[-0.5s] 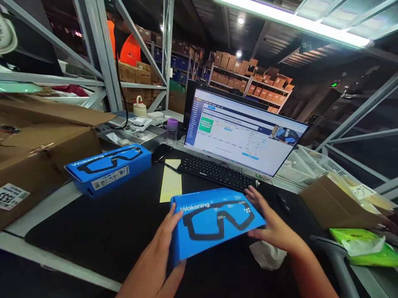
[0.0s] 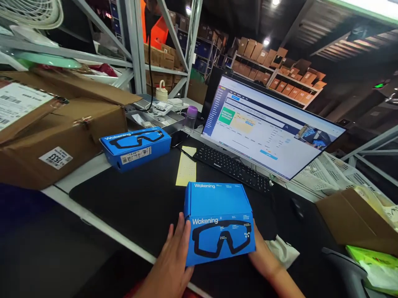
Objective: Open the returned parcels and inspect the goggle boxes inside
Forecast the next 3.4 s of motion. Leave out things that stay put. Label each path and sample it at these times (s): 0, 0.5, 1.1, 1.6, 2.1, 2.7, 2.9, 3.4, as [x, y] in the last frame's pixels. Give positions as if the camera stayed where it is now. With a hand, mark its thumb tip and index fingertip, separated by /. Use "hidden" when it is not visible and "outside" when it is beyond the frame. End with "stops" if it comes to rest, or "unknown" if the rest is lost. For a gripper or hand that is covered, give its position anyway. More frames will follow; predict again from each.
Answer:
blue goggle box: [220, 223] [217, 215] [220, 200] [227, 205] [233, 202] [254, 199] [261, 200] [268, 213]
left hand: [185, 255]/[190, 223] [193, 239]/[190, 182] [196, 200]/[199, 172] [199, 200]/[196, 173] [215, 217]/[219, 170] [242, 210]/[228, 174] [243, 210]/[237, 180] [244, 216]/[249, 188]

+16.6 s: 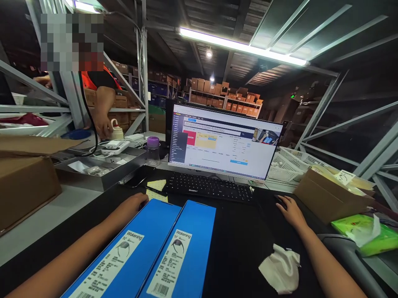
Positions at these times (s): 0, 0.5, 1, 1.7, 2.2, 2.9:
grey barcode scanner: [347, 255] [347, 255] [347, 255] hidden hidden [182, 259]
black computer mouse: [283, 203] [282, 203] [282, 204] [272, 208] stops

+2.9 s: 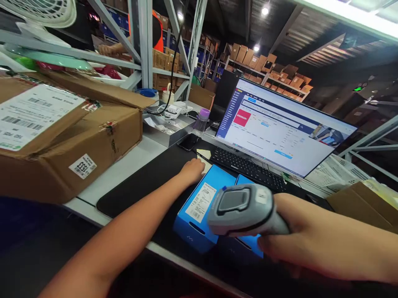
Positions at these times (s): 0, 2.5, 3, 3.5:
grey barcode scanner: [248, 212] [387, 278] hidden hidden
black computer mouse: [312, 198] [311, 204] [315, 206] [318, 200]
right hand: [267, 250]/[263, 243] [310, 203]/[310, 197] [312, 204]/[313, 199] [310, 200]/[323, 186]

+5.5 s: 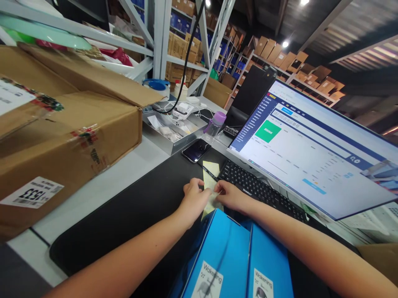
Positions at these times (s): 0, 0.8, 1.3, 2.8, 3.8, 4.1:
left hand: [207, 191]/[204, 185] [201, 187]/[203, 185] [200, 201]/[206, 185] [207, 188]/[209, 174] [210, 190]/[215, 174] [209, 190]/[210, 175]

